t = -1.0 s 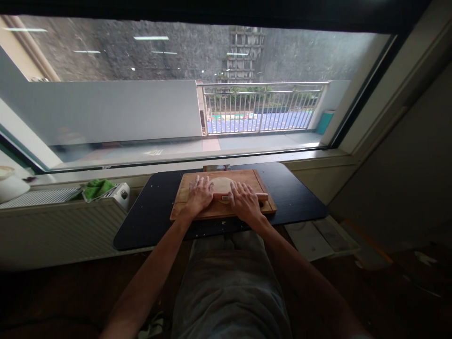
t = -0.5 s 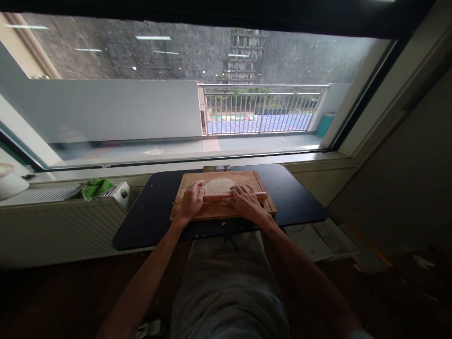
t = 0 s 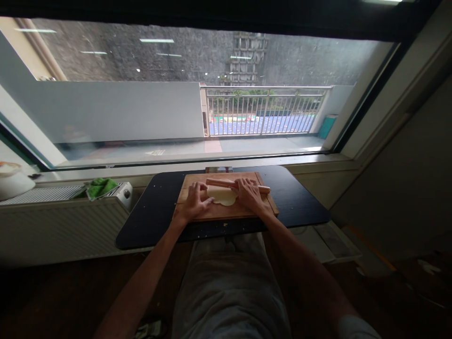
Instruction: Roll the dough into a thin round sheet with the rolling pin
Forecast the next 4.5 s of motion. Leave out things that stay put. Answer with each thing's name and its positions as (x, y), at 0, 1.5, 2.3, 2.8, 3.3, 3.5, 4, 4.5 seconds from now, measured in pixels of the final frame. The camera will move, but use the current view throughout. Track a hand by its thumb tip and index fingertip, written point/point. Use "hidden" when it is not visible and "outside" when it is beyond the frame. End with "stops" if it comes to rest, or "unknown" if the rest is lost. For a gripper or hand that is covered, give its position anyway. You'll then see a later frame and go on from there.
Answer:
wooden rolling pin with red label: (238, 186) (238, 187) (237, 186) (237, 189) (235, 194) (233, 198) (234, 200) (235, 204)
left hand: (212, 197)/(208, 189) (216, 207)/(224, 205) (216, 207)/(221, 202) (214, 199)/(216, 197) (216, 182)/(218, 171) (213, 187)/(215, 175) (212, 189)/(213, 182) (211, 194)/(212, 186)
right hand: (237, 188)/(236, 185) (236, 188)/(235, 185) (235, 188)/(235, 184) (233, 190)/(229, 184) (245, 187)/(247, 177) (246, 191)/(245, 180) (244, 192)/(244, 182) (244, 195)/(243, 183)

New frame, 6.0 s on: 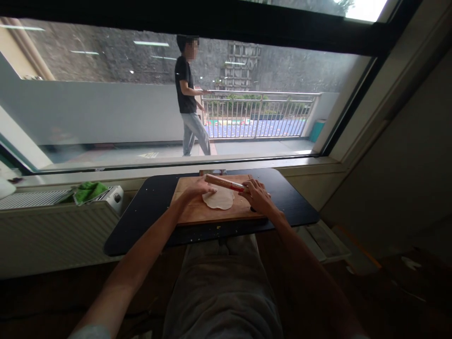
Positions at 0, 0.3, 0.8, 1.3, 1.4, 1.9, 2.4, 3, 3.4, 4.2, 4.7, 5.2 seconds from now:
wooden rolling pin with red label: (233, 186) (233, 185) (227, 191) (220, 186) (221, 188) (220, 189) (213, 189) (202, 189) stops
right hand: (239, 191)/(240, 187) (240, 190)/(240, 189) (232, 194)/(233, 190) (224, 190)/(224, 188) stops

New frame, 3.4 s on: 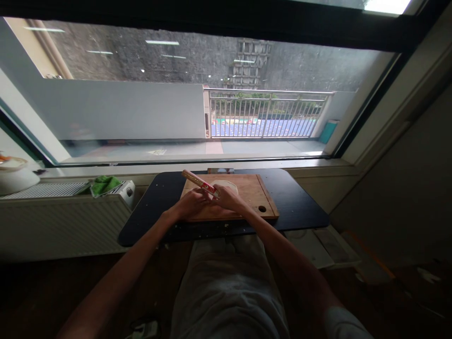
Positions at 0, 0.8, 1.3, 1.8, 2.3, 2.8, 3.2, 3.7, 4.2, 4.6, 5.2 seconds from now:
wooden rolling pin with red label: (209, 188) (211, 188) (210, 187) (210, 187) (211, 190) (226, 192) (223, 188) (226, 190) (229, 198) (226, 191) (228, 200)
left hand: (210, 200)/(211, 204) (212, 199)/(214, 201) (211, 198)/(212, 202) (211, 200)/(212, 201) (209, 203)/(213, 204) (206, 197)/(207, 199) (213, 179)/(213, 177) (215, 187)/(217, 181) (215, 196)/(215, 184) (212, 186)/(215, 180) (217, 196)/(215, 187)
right hand: (209, 197)/(213, 195) (211, 199)/(214, 194) (211, 196)/(214, 192) (211, 196)/(213, 191) (213, 198)/(214, 194) (228, 196)/(227, 188) (231, 188)/(227, 183) (238, 185)/(233, 178) (238, 196)/(235, 184) (236, 185)/(233, 176) (235, 191)/(238, 179)

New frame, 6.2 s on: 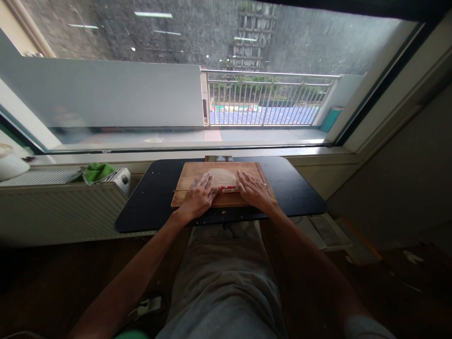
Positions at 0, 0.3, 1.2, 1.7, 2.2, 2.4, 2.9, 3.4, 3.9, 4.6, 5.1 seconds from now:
wooden rolling pin with red label: (227, 189) (226, 181) (227, 189) (226, 179) (226, 185) (226, 184) (225, 179) (228, 181) (222, 181) (221, 175) (222, 177)
left hand: (216, 188)/(213, 177) (214, 175)/(212, 168) (217, 189)/(216, 178) (212, 171)/(214, 164) (213, 181)/(214, 173) (213, 178)/(214, 173) (213, 169)/(215, 164) (208, 172)/(210, 171) (201, 176)/(203, 172) (206, 168)/(205, 162) (208, 168)/(205, 161)
right hand: (238, 182)/(237, 170) (237, 175)/(236, 163) (237, 182)/(235, 169) (233, 166)/(235, 156) (235, 177)/(234, 166) (234, 177)/(231, 166) (232, 164)/(233, 157) (249, 165)/(244, 165) (241, 174)/(237, 169) (239, 168)/(237, 159) (240, 167)/(240, 157)

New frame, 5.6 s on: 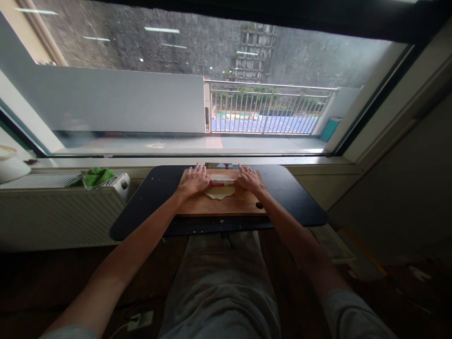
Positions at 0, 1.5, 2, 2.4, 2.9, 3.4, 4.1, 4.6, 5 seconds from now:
wooden rolling pin with red label: (222, 182) (222, 183) (221, 173) (222, 177) (222, 182) (223, 188) (221, 193) (221, 180) (221, 178)
left hand: (208, 176)/(207, 168) (211, 174)/(208, 165) (209, 168)/(207, 160) (211, 173)/(208, 165) (212, 179)/(210, 175) (210, 188)/(212, 181) (207, 195)/(211, 187) (212, 171)/(211, 169) (211, 173)/(207, 176)
right hand: (239, 176)/(239, 164) (237, 171)/(237, 168) (237, 168)/(235, 171) (236, 173)/(234, 174) (236, 181)/(235, 179) (238, 186)/(234, 184) (237, 190)/(235, 190) (238, 169)/(236, 173) (230, 170)/(233, 176)

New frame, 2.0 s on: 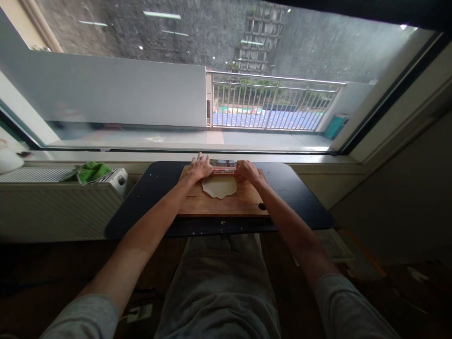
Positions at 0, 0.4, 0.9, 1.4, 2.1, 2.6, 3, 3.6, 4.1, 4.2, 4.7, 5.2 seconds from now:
wooden rolling pin with red label: (222, 170) (223, 174) (223, 180) (224, 187) (222, 192) (222, 178) (222, 175) (222, 174) (222, 178) (222, 178) (222, 181) (221, 186)
left hand: (210, 165)/(208, 156) (212, 169)/(209, 161) (212, 176)/(211, 172) (211, 186)/(213, 178) (208, 193)/(212, 185) (213, 168)/(212, 165) (211, 170)/(208, 173) (212, 168)/(207, 172) (212, 171)/(206, 175) (212, 171)/(205, 175) (212, 172)/(206, 176) (211, 177)/(205, 180)
right hand: (239, 166)/(237, 169) (238, 170)/(236, 171) (238, 179)/(237, 177) (240, 185)/(236, 182) (239, 189)/(236, 189) (240, 167)/(238, 170) (232, 168)/(234, 173) (232, 170)/(234, 172) (233, 174)/(234, 174) (234, 174)/(234, 175) (233, 176)/(235, 177) (234, 182)/(235, 182)

